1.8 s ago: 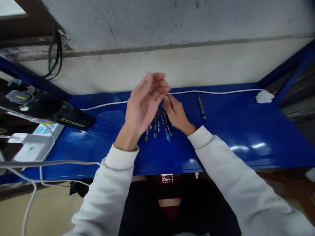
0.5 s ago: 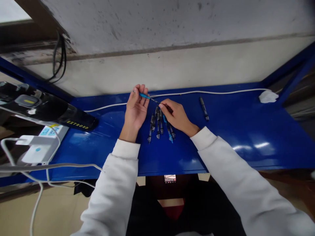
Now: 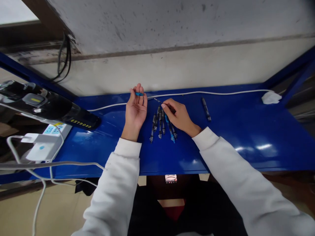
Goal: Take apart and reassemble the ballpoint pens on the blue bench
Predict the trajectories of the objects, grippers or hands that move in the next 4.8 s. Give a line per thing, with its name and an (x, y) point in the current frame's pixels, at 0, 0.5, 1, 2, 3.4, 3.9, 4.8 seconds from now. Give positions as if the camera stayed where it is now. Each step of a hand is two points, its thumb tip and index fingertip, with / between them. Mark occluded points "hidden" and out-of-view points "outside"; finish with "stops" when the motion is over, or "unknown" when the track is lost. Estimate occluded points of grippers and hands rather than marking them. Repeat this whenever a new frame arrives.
blue ballpoint pen: (154, 98) (154, 101) (153, 99) (158, 101) (150, 95) (143, 94) (151, 96)
left hand: (131, 89)/(135, 84) (141, 90)/(144, 87) (140, 89)/(142, 85) (147, 88)/(150, 89) (154, 92)/(154, 100) (143, 89)/(145, 94) (156, 92)/(156, 100)
right hand: (161, 105)/(163, 109) (160, 107)/(160, 108) (161, 105)/(164, 111) (161, 105)/(166, 111) (163, 102)/(166, 106) (167, 100)/(164, 99) (165, 102)/(165, 105)

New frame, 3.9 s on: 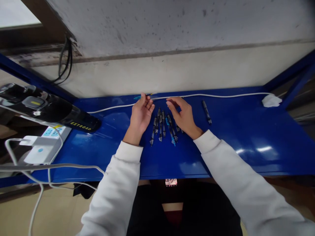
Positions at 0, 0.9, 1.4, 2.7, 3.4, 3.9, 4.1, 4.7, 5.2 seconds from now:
blue ballpoint pen: (144, 96) (152, 98) (160, 102) (163, 103) (159, 102) stops
left hand: (144, 91)/(146, 97) (158, 95)/(156, 103) (169, 103)/(166, 103) (169, 103)/(168, 103) (165, 100)/(164, 101) (163, 99)/(163, 101) stops
right hand: (168, 103)/(165, 102) (166, 105)/(166, 107) (164, 107)/(169, 106) (164, 108)/(168, 109) stops

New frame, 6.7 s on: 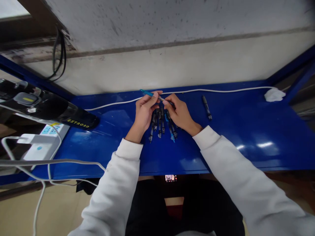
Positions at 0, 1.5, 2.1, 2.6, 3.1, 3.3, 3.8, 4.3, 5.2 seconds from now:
blue ballpoint pen: (157, 97) (195, 98) (195, 101) (197, 93) (239, 95) (232, 100) (218, 106) (212, 112) (213, 113)
grey and black ballpoint pen: (152, 129) (152, 129) (152, 129) (152, 129) (152, 129) (152, 129) (152, 129) (152, 129) (150, 117)
left hand: (159, 92)/(160, 94) (155, 94)/(155, 96) (160, 98)/(159, 100) (160, 107)/(162, 106) (160, 108)/(162, 107) (160, 108)/(162, 107) (158, 111)/(160, 108) (157, 113)/(159, 107) (155, 113)/(156, 107)
right hand: (164, 102)/(165, 105) (207, 79)/(203, 91) (209, 85)/(205, 98) (214, 71)/(206, 91) (227, 102)/(220, 98) (216, 108)/(216, 99) (210, 112)/(207, 106) (211, 117)/(214, 119) (212, 112)/(216, 116)

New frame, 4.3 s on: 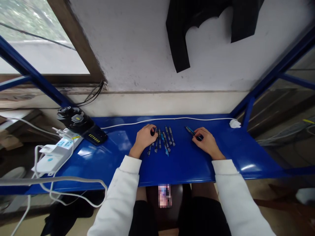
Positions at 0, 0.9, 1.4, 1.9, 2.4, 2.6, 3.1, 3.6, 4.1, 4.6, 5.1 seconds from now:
grey and black ballpoint pen: (150, 147) (149, 136) (158, 128) (159, 125) stops
left hand: (155, 133)/(156, 129) (154, 132)/(154, 128) (148, 122)/(147, 120) (157, 122)/(159, 121) (158, 121)/(159, 123) (158, 121)/(158, 124) (157, 120)/(159, 120) (157, 121)/(157, 120) (156, 121)/(156, 120) (156, 120)/(153, 126) (157, 121)/(154, 125)
right hand: (194, 137)/(196, 138) (194, 133)/(197, 136) (192, 122)/(190, 126) (162, 123)/(163, 130) (160, 125)/(160, 132) (159, 126)/(159, 132) (160, 124)/(160, 131) (160, 125)/(159, 132) (160, 125)/(159, 132) (160, 124)/(158, 132) (158, 128)/(162, 131)

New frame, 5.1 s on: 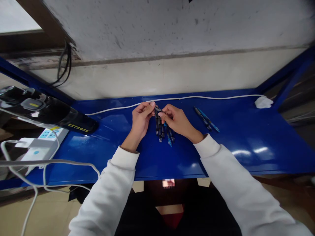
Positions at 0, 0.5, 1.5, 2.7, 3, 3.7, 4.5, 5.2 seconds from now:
grey and black ballpoint pen: (159, 109) (159, 110) (153, 104) (151, 107) (151, 107) (152, 107) (159, 110) (149, 106)
left hand: (156, 103)/(153, 108) (156, 104)/(153, 107) (134, 96)/(135, 97) (138, 100)/(138, 96) (138, 100)/(137, 96) (142, 99)/(144, 96) (163, 111)/(163, 109) (150, 101)/(151, 109)

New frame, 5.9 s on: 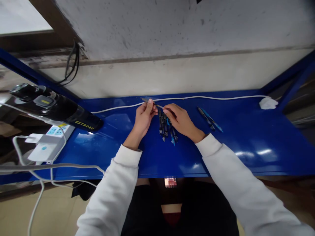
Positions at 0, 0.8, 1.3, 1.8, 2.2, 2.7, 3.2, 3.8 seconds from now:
grey and black ballpoint pen: (154, 104) (161, 108) stops
left hand: (152, 98)/(154, 108) (167, 108)/(165, 110) (168, 110)/(166, 109) (166, 108)/(164, 107) (165, 108)/(164, 106) (165, 107)/(164, 106) (164, 106)/(163, 105) (163, 106)/(163, 105)
right hand: (164, 111)/(162, 112) (164, 113)/(166, 113) (164, 112)/(170, 113) (164, 112)/(167, 111) stops

